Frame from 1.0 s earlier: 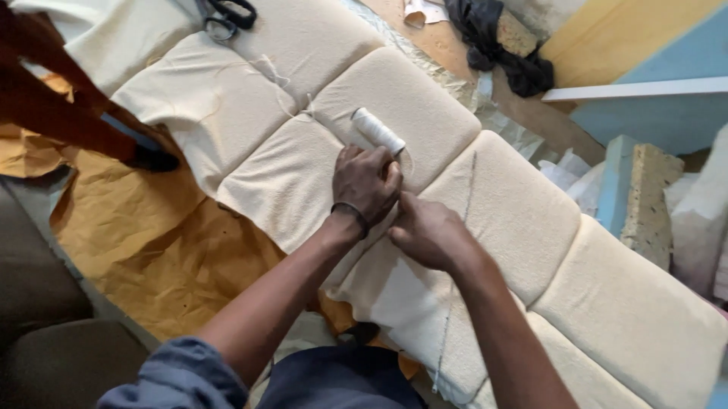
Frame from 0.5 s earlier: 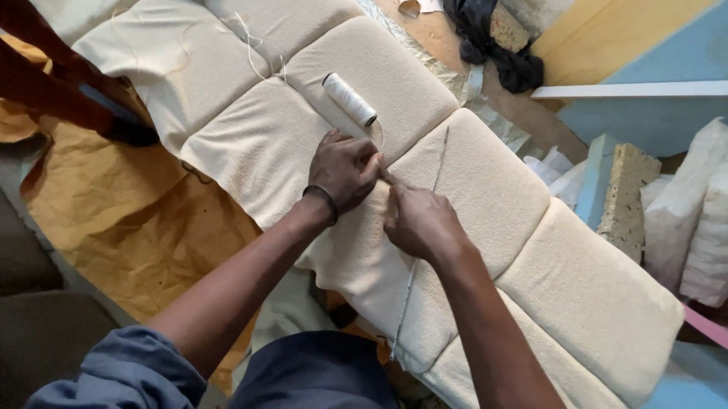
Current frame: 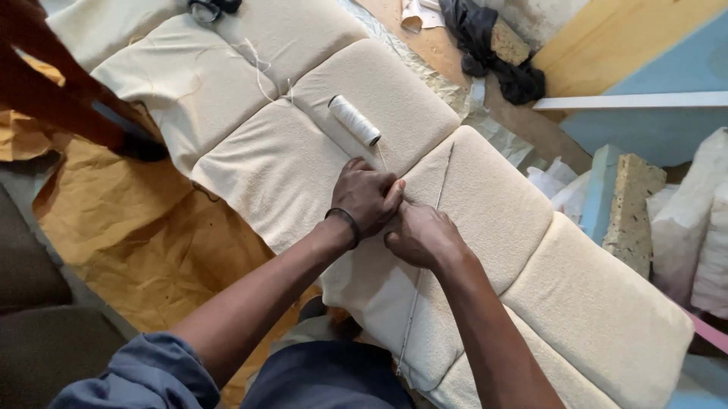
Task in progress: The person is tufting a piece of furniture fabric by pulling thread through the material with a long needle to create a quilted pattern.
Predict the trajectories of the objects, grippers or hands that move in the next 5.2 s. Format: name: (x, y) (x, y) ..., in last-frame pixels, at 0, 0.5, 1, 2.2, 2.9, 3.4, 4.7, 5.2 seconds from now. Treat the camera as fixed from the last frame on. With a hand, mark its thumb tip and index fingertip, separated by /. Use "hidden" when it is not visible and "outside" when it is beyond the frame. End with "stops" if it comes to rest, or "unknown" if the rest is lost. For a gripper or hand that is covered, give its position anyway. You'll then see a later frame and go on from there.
left hand: (403, 183)/(388, 196) (405, 188)/(390, 200) (405, 188)/(396, 200) (428, 228)/(424, 227) (461, 261)/(472, 239) (455, 259)/(457, 254) stops
right hand: (390, 234)/(396, 219) (389, 239)/(396, 229) (401, 246)/(401, 214) (446, 279)/(445, 244) (465, 282)/(454, 253) (461, 307)/(461, 278) (450, 303)/(464, 281) (451, 303)/(464, 279)

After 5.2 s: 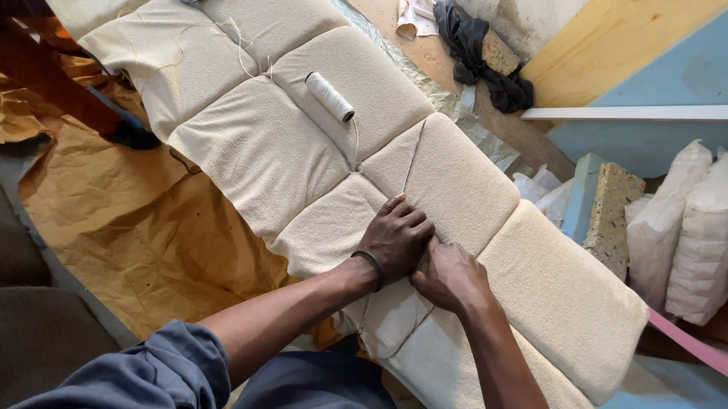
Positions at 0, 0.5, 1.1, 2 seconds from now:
left hand: (429, 238)/(426, 234) (428, 236)/(425, 234) (427, 249)/(430, 245) (450, 280)/(449, 276)
right hand: (415, 276)/(430, 257) (415, 274)/(427, 253) (444, 265)/(436, 241) (499, 296)/(486, 281)

